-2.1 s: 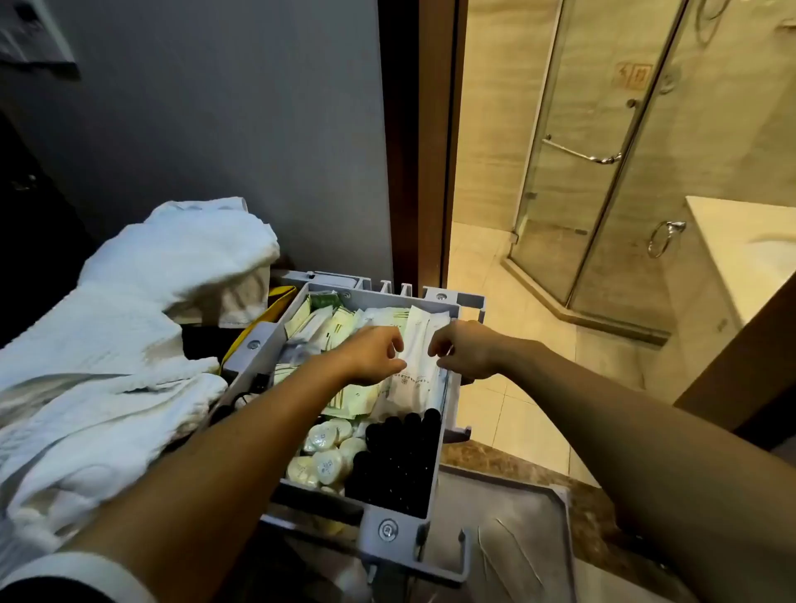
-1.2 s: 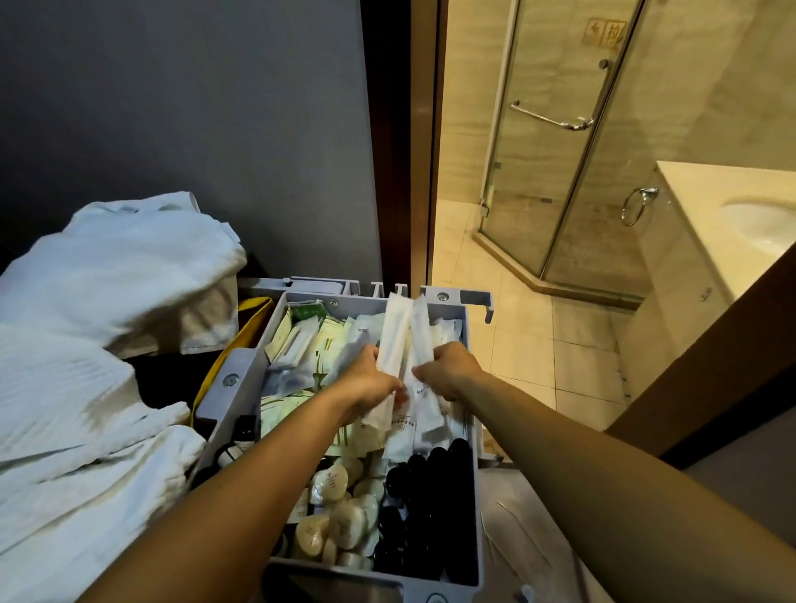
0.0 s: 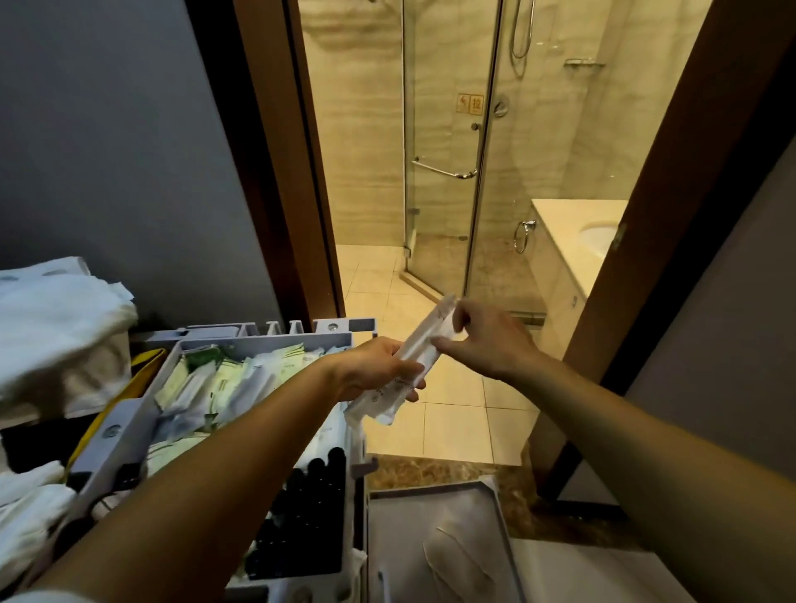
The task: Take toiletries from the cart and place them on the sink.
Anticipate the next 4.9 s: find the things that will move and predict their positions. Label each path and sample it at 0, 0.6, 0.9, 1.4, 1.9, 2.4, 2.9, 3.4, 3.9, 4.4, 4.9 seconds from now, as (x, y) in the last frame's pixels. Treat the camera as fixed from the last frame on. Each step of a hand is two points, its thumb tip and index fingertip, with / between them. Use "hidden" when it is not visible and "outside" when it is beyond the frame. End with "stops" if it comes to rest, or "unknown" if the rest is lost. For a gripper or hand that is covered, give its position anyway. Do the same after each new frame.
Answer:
white toothbrush packet: (398, 364) (448, 336) (443, 334) (526, 336) (521, 326) (511, 293) (530, 230) (509, 209) (491, 187) (476, 162) (492, 162)
white toothbrush packet: (414, 358) (462, 327) (472, 316) (557, 339) (551, 324) (539, 290) (553, 229) (535, 210) (512, 186) (494, 159) (507, 159)
left hand: (423, 366)/(423, 370) (402, 301)/(363, 304) (455, 292)/(467, 301) (524, 289)/(536, 307) (518, 321)/(537, 313) (512, 266)/(520, 277) (530, 206)/(532, 215) (507, 186)/(513, 189) (491, 168)/(498, 171) (478, 147)/(484, 149) (497, 145)/(501, 150)
right hand: (428, 344)/(449, 335) (448, 323)/(449, 340) (464, 316)/(452, 324) (543, 314)/(529, 323) (530, 303)/(526, 314) (531, 269)/(529, 269) (549, 211)/(545, 214) (536, 193)/(529, 199) (513, 171)/(508, 176) (496, 146)/(492, 149) (510, 145)/(506, 149)

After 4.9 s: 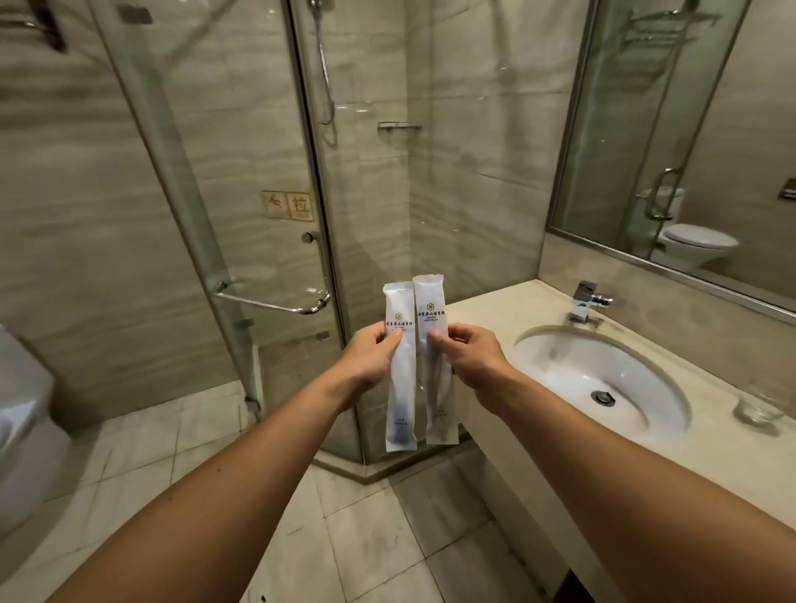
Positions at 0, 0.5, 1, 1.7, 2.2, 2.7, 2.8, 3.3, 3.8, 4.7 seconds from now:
white toothbrush packet: (400, 367) (456, 301) (538, 300) (647, 334) (688, 388) (723, 403) (730, 404) (738, 407) (735, 414) outside
white toothbrush packet: (435, 361) (481, 317) (567, 320) (676, 376) (724, 452) (762, 492) (762, 494) (774, 470) (763, 445) (763, 451)
left hand: (399, 328)/(412, 339) (455, 271)/(460, 283) (541, 279)/(550, 280) (654, 305)/(661, 314) (707, 357)/(703, 371) (742, 375)/(742, 388) (748, 377)/(749, 390) (757, 381)/(762, 392) (758, 384)/(754, 401) outside
right hand: (430, 330)/(424, 336) (477, 291)/(473, 293) (565, 290)/(560, 287) (673, 329)/(672, 327) (728, 404)/(728, 404) (773, 443)/(781, 446) (776, 447)/(782, 449) (760, 457)/(763, 450) (762, 405)/(745, 418) outside

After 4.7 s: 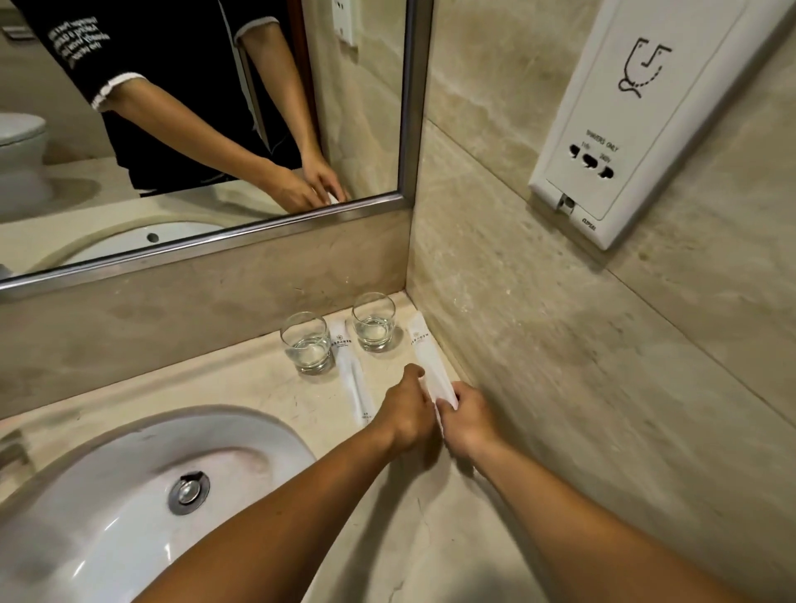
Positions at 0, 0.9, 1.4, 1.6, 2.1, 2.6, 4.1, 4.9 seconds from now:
white toothbrush packet: (433, 367) (413, 345) (426, 364) stops
left hand: (428, 402)/(422, 375) (396, 402)/(398, 380) (347, 445)/(341, 393) (347, 555)/(340, 468) outside unknown
right hand: (438, 400)/(438, 393) (418, 401)/(417, 372) (469, 439)/(458, 389) (498, 547)/(487, 462) outside unknown

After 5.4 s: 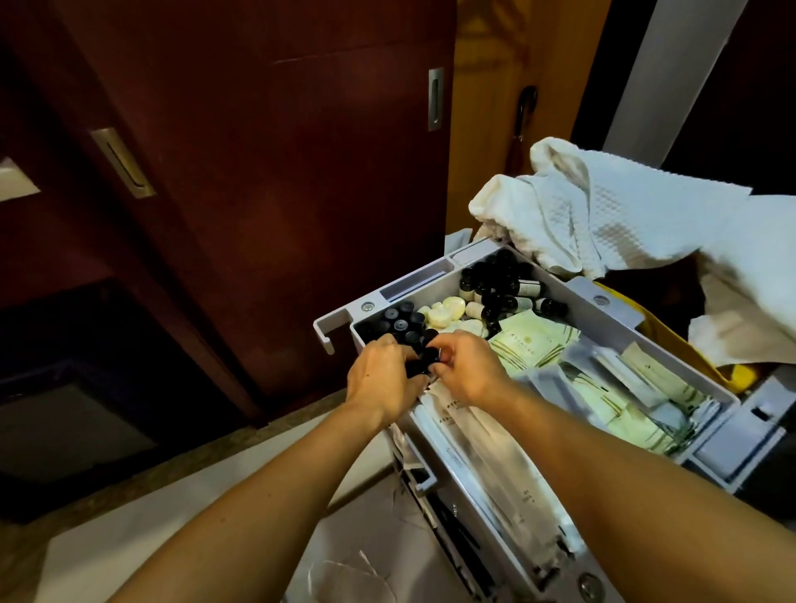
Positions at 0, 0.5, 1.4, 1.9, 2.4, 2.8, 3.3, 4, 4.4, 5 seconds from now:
small dark bottle with white label: (414, 367) (420, 344) (344, 513) outside hidden hidden hidden hidden hidden hidden
small dark bottle with white label: (430, 357) (451, 334) (405, 486) outside hidden hidden hidden hidden hidden hidden
left hand: (428, 370)/(421, 353) (415, 313)/(422, 312) (364, 464)/(357, 459) outside unknown
right hand: (433, 364)/(424, 349) (450, 311)/(449, 309) (381, 449)/(381, 431) outside unknown

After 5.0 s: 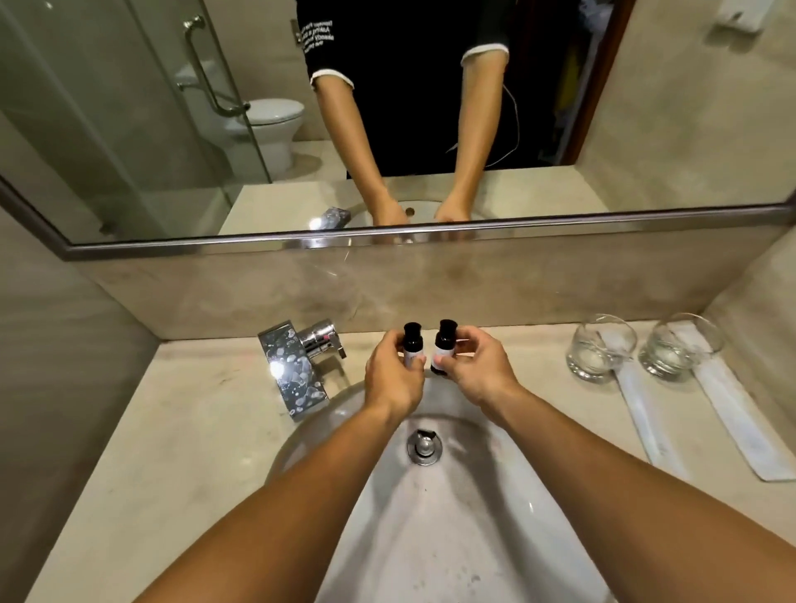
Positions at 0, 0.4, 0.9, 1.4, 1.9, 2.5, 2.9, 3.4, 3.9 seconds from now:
small dark bottle with white label: (413, 347) (391, 339) (377, 326) stops
small dark bottle with white label: (444, 347) (410, 336) (395, 323) stops
left hand: (419, 357)/(414, 342) (398, 352)/(394, 339) (380, 339)/(370, 334) (384, 340)/(364, 337) (441, 389)/(422, 383) (536, 559)/(508, 470) outside unknown
right hand: (433, 361)/(442, 340) (408, 351)/(410, 336) (394, 341)/(401, 329) (396, 342)/(398, 333) (452, 364)/(452, 341) (665, 552)/(623, 440) outside unknown

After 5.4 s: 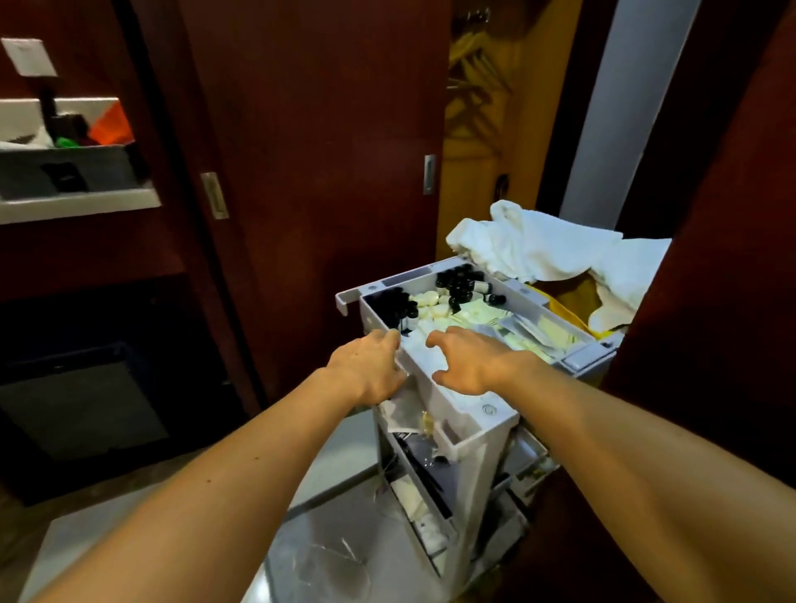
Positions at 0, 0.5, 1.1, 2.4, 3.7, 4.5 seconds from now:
small dark bottle with cream label: hidden hidden hidden hidden (434, 276) (394, 352)
small dark bottle with cream label: hidden hidden hidden hidden (454, 279) (416, 348)
left hand: (409, 372)/(396, 346) (444, 318)/(437, 301) (444, 300)/(444, 291) (452, 295)/(452, 283) (435, 262)/(438, 262) (401, 329)/(408, 333)
right hand: (432, 373)/(426, 339) (466, 330)/(465, 314) (468, 312)/(469, 301) (461, 280)/(463, 275) (456, 265)/(447, 267) (411, 331)/(400, 336)

